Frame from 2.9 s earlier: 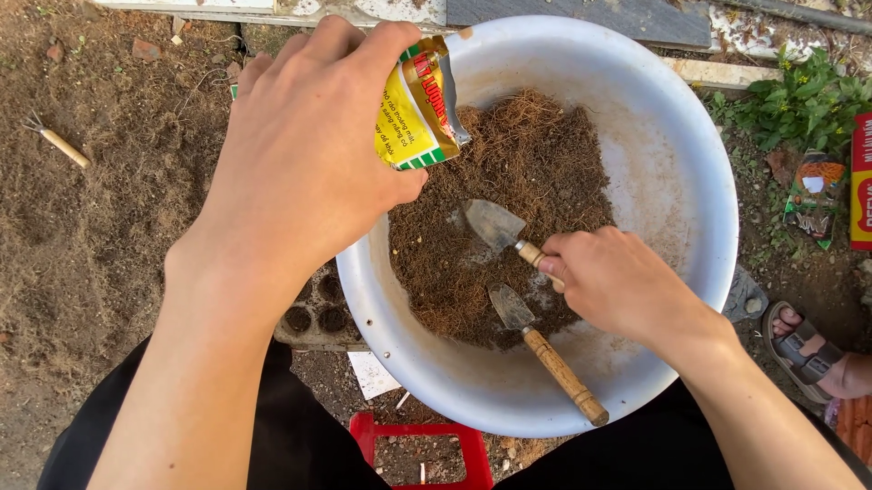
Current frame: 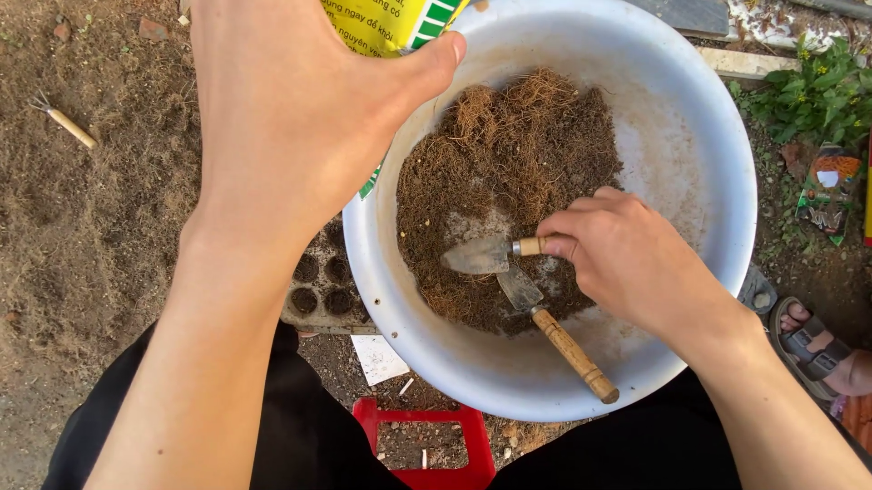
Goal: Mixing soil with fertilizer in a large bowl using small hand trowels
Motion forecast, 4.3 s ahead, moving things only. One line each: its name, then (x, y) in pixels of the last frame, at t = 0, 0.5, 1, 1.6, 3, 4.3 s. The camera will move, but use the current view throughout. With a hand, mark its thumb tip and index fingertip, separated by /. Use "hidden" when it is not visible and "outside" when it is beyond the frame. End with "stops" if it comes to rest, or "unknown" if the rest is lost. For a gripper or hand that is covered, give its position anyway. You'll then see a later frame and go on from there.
yellow and green fertilizer packet: hidden (389, 27) (391, 33) (400, 55) (423, 75) (432, 110)
wide-bladed hand trowel with wooden handle: (515, 248) (512, 251) (504, 255) (515, 246) (497, 255) (577, 141)
right hand: (571, 243)/(538, 247) (585, 250)/(542, 246) (574, 255)/(534, 251) (562, 235)/(546, 249) (566, 254)/(534, 262) (625, 162)/(620, 136)

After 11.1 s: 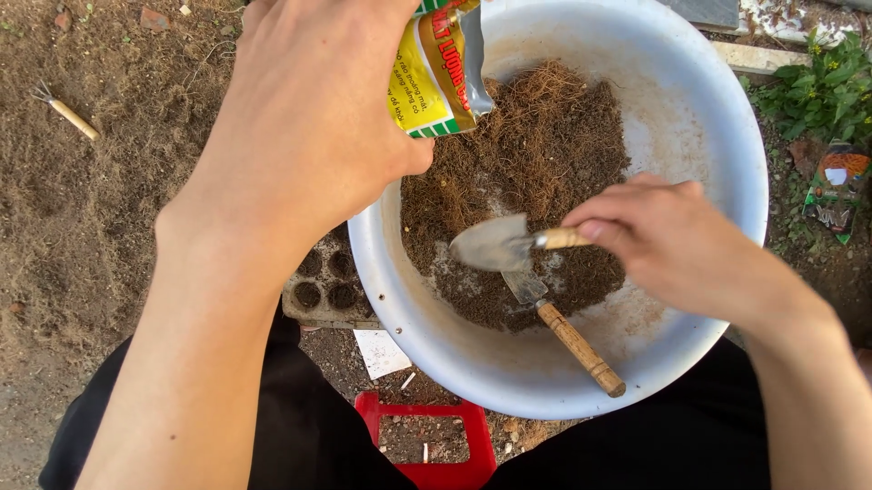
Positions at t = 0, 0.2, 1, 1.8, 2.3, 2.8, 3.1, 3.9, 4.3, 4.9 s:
yellow and green fertilizer packet: hidden hidden (443, 80) (449, 85) (453, 84) (453, 86) (452, 86) (457, 85) stops
wide-bladed hand trowel with wooden handle: (537, 241) (598, 171) (612, 213) (627, 160) (583, 202) (599, 187) (646, 145) (642, 153) (621, 205) (592, 231)
right hand: (584, 230)/(563, 233) (648, 179)/(628, 162) (659, 214)/(650, 207) (670, 184)/(655, 170) (632, 206)/(616, 199) (648, 198)/(638, 192) (668, 172)/(677, 170) (672, 180)/(669, 175) (638, 234)/(647, 233) (612, 256)/(616, 260)

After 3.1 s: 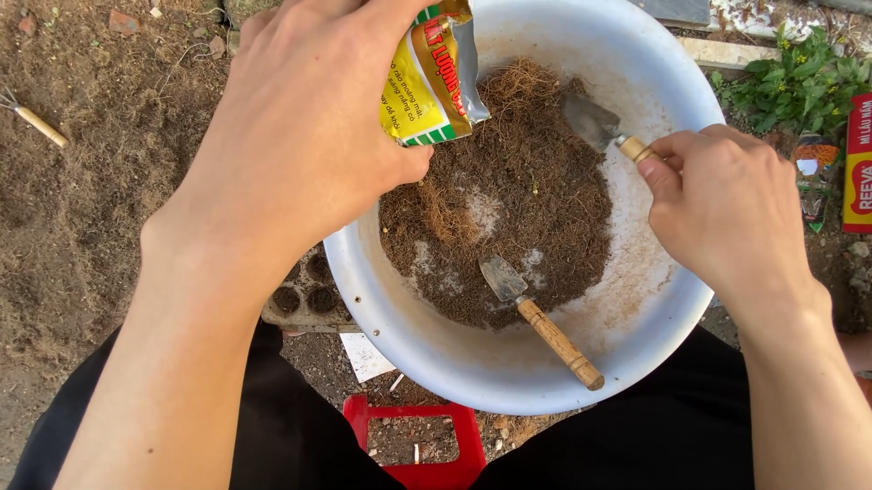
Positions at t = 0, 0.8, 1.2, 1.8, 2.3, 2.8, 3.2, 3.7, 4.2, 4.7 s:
wide-bladed hand trowel with wooden handle: (621, 140) (618, 148) (600, 200) (572, 227) (563, 225) (570, 220) (544, 234) (530, 226) (552, 218) (515, 229)
left hand: (411, 159)/(440, 6) (413, 158)/(439, 8) (419, 157)/(442, 0) (421, 159)/outside (418, 160)/(436, 16) (396, 172)/(434, 7) (399, 171)/(438, 3) (396, 168)/(440, 3) stops
right hand: (643, 167)/(653, 164) (647, 175)/(645, 169) (616, 228)/(625, 227) (592, 251)/(597, 255) (582, 251)/(587, 251) (590, 247)/(593, 246) (557, 257)/(601, 277) (540, 253)/(589, 265) (570, 247)/(576, 250) (528, 253)/(553, 278)

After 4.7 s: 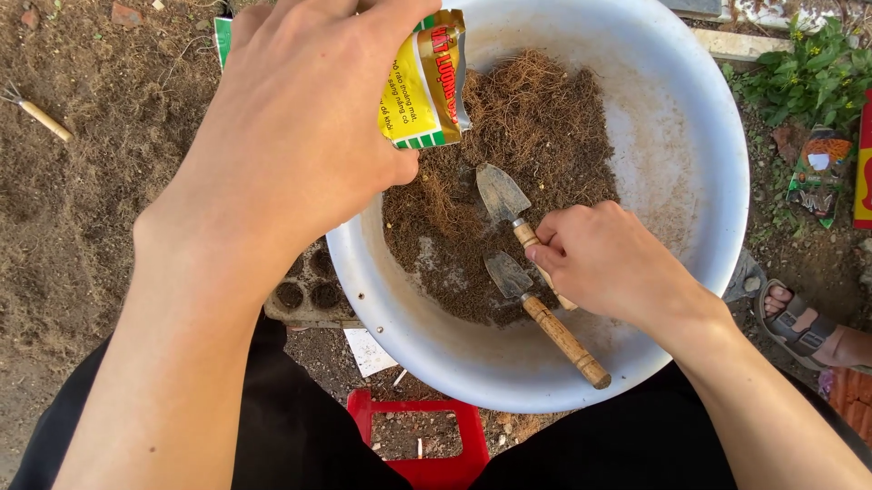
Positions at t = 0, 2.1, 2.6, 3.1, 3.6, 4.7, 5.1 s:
wide-bladed hand trowel with wooden handle: (519, 225) (516, 208) (526, 174) (551, 175) (542, 200) (529, 218) (526, 211)
right hand: (532, 249)/(557, 274) (526, 237)/(547, 257) (544, 206)/(557, 201) (575, 208)/(582, 197) (573, 227)/(571, 219) (552, 227)/(562, 240) (554, 222)/(558, 224)

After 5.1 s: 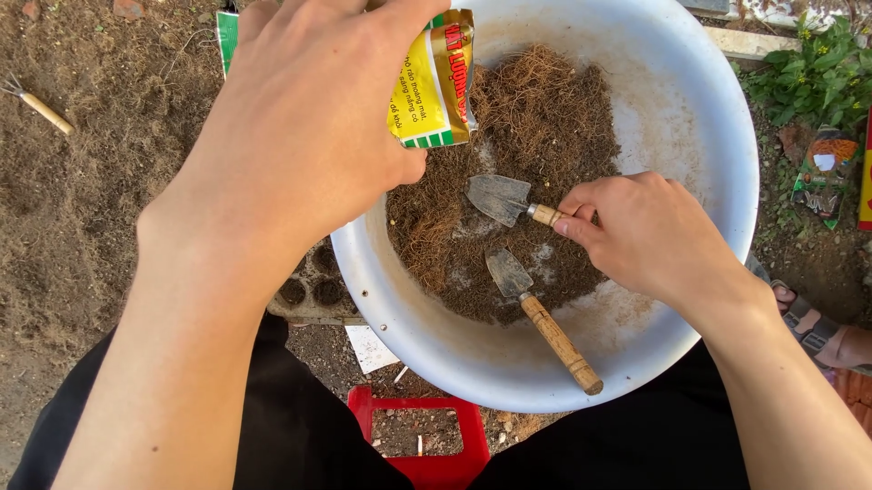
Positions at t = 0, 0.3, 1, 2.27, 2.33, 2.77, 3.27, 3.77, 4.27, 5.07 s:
wide-bladed hand trowel with wooden handle: (531, 210) (534, 210) (565, 150) (592, 218) (592, 220) (579, 219) (563, 203) (562, 192) (540, 193) (594, 118)
left hand: (400, 169)/(440, 6) (400, 169)/outside (410, 183)/(445, 10) (404, 157)/(430, 5) (406, 158)/(429, 9) (407, 159)/(435, 9) (400, 164)/(441, 11) (401, 164)/(445, 7) (405, 170)/(446, 9) (402, 180)/outside
right hand: (559, 221)/(563, 223) (564, 218)/(569, 224) (594, 180)/(606, 153) (629, 227)/(626, 229) (631, 227)/(627, 228) (611, 225)/(611, 231) (600, 210)/(597, 209) (597, 201)/(597, 202) (574, 202)/(575, 202) (627, 149)/(627, 124)

